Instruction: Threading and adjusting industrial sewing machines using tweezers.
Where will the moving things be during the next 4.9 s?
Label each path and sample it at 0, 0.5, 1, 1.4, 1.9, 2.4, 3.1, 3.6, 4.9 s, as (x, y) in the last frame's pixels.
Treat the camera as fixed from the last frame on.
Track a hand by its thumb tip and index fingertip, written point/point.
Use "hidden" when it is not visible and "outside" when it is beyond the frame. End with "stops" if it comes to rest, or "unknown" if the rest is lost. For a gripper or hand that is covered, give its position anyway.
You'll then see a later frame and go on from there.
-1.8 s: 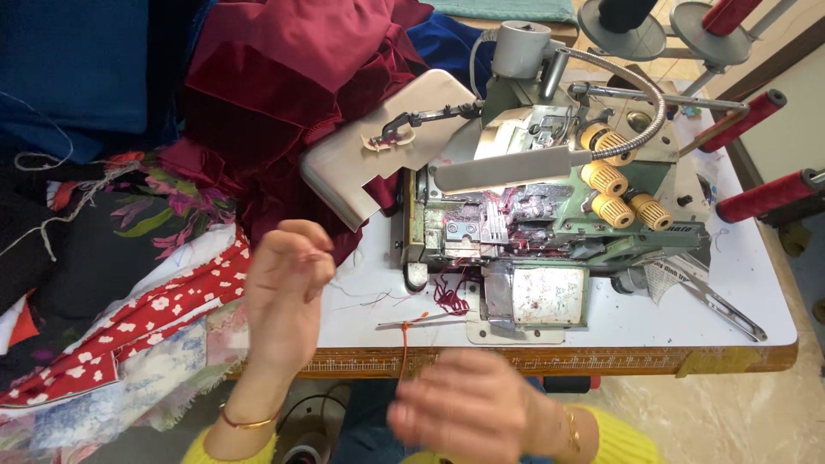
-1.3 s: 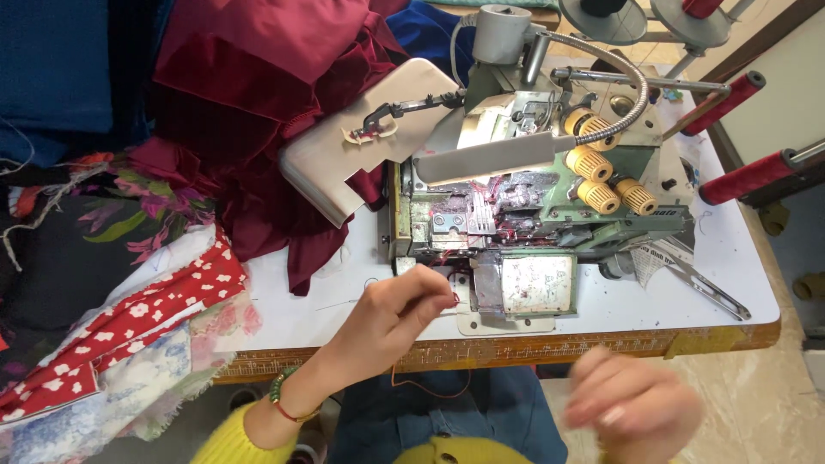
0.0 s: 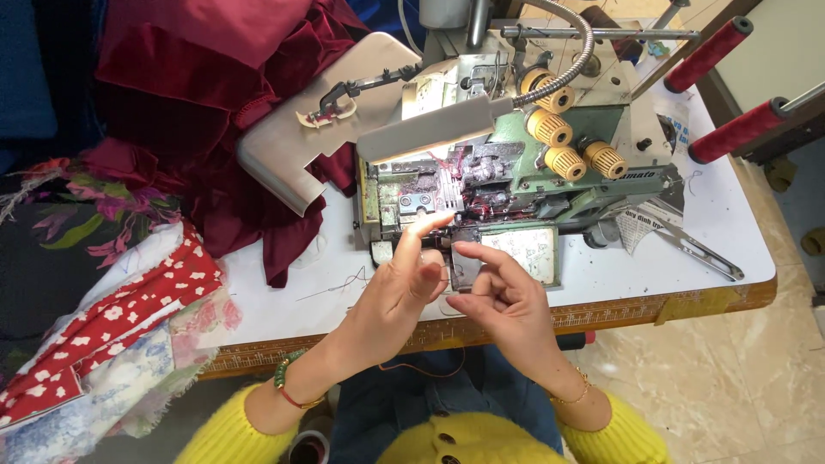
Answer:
metal thread snips: (693, 245) (693, 245) (693, 245) (693, 245) (693, 245) (693, 245) (693, 245) (693, 245) (492, 299)
thin dark red thread: (446, 275) (448, 276) (452, 283) (495, 273) (442, 321) (459, 323) (467, 289) (440, 302) (435, 283)
left hand: (430, 267)/(455, 222) (421, 261)/(445, 225) (446, 289)/(457, 237) (401, 293)/(406, 254) (421, 305)/(448, 281) (444, 313)/(474, 278) (447, 286)/(452, 293) (433, 303)/(429, 309) (425, 284)/(420, 285)
right hand: (451, 298)/(458, 249) (495, 289)/(493, 299) (460, 280)/(454, 287) (501, 280)/(498, 273) (421, 343)/(434, 350) (468, 329)/(458, 331) (485, 292)/(475, 290) (569, 282)/(562, 276) (481, 313)/(492, 296)

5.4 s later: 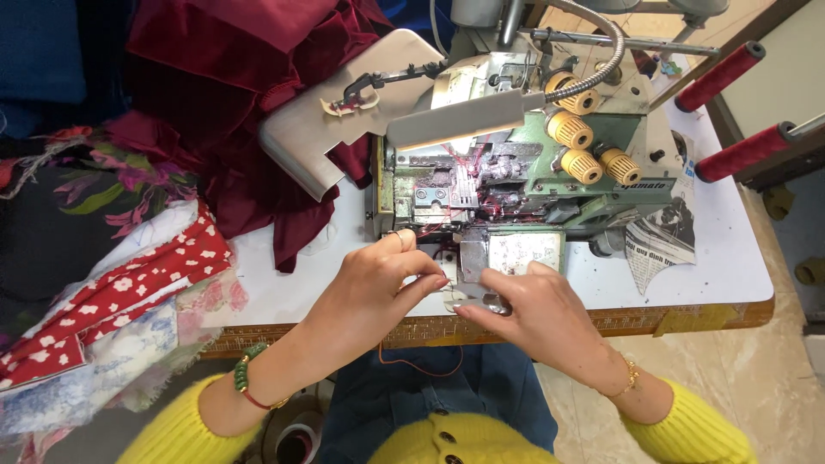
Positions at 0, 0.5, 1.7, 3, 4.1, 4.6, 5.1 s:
metal thread snips: (482, 302) (475, 299) (484, 295) (676, 233) (686, 253) stops
thin dark red thread: (450, 281) (459, 284) (458, 282) (437, 269) (453, 281) (459, 256) (432, 236)
left hand: (441, 277)/(434, 281) (451, 281)/(440, 286) (448, 282)/(440, 284) (427, 268)/(425, 270) (437, 273)/(442, 277) (430, 248)/(429, 247) (413, 234)/(417, 232)
right hand: (463, 311)/(501, 307) (460, 310)/(499, 311) (458, 308)/(501, 303) (666, 241)/(688, 220) (453, 293)/(456, 287) (491, 257)/(490, 267) (443, 263)/(445, 244)

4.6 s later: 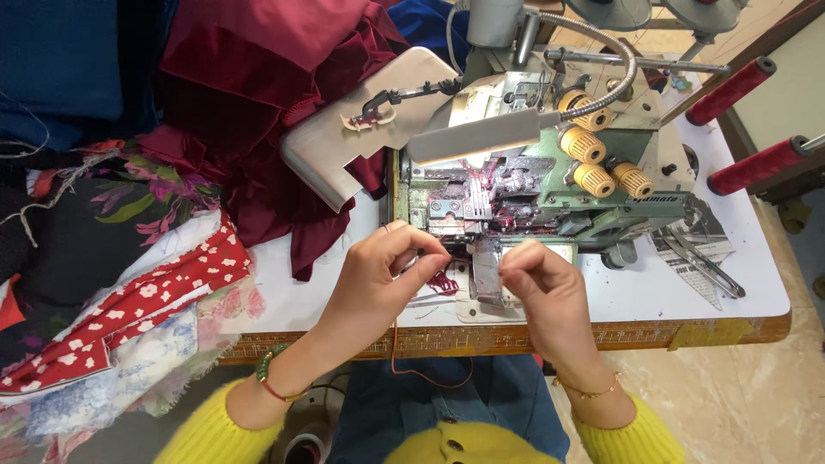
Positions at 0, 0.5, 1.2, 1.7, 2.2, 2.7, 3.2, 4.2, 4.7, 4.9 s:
thin dark red thread: (473, 264) (446, 244) (439, 253) (435, 235) (430, 235) (422, 227) (451, 248) (454, 267) (450, 247) (446, 243)
left hand: (445, 256)/(444, 255) (429, 242)/(432, 240) (430, 247)/(432, 247) (409, 238)/(422, 214) (410, 230)/(420, 214) (412, 227)/(419, 224) (443, 241)/(446, 239) (429, 265)/(439, 256) (426, 246)/(428, 245) (415, 238)/(416, 237)
right hand: (504, 266)/(503, 276) (457, 271)/(459, 253) (451, 292)/(450, 283) (492, 249)/(483, 246) (446, 250)/(447, 249) (482, 318)/(485, 296) (459, 264)/(457, 232) (470, 279)/(469, 282) (468, 251)/(474, 253) (473, 251)/(477, 252)

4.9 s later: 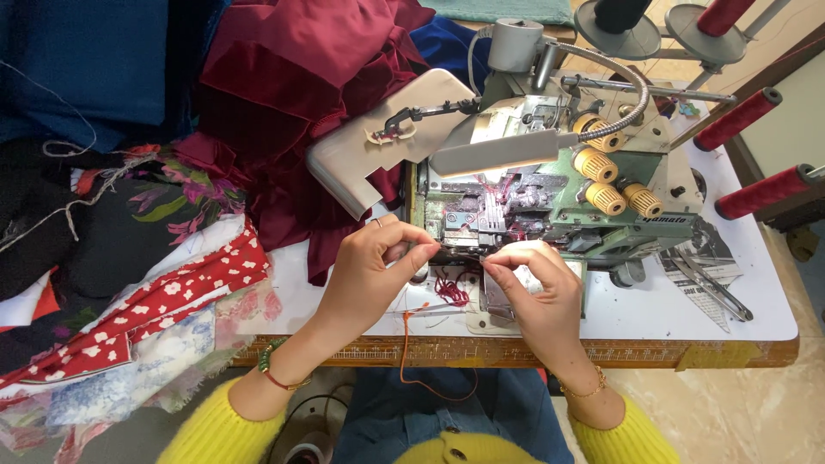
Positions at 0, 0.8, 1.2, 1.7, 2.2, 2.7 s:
left hand: (432, 248)/(433, 247) (434, 258)/(435, 255) (439, 259)/(443, 257) (445, 257)/(449, 255) (454, 253)/(462, 248) (450, 249)/(452, 259)
right hand: (487, 263)/(491, 264) (504, 250)/(508, 256) (490, 258)/(491, 240) (488, 259)/(490, 263) (461, 261)/(462, 262) (460, 263)/(461, 265)

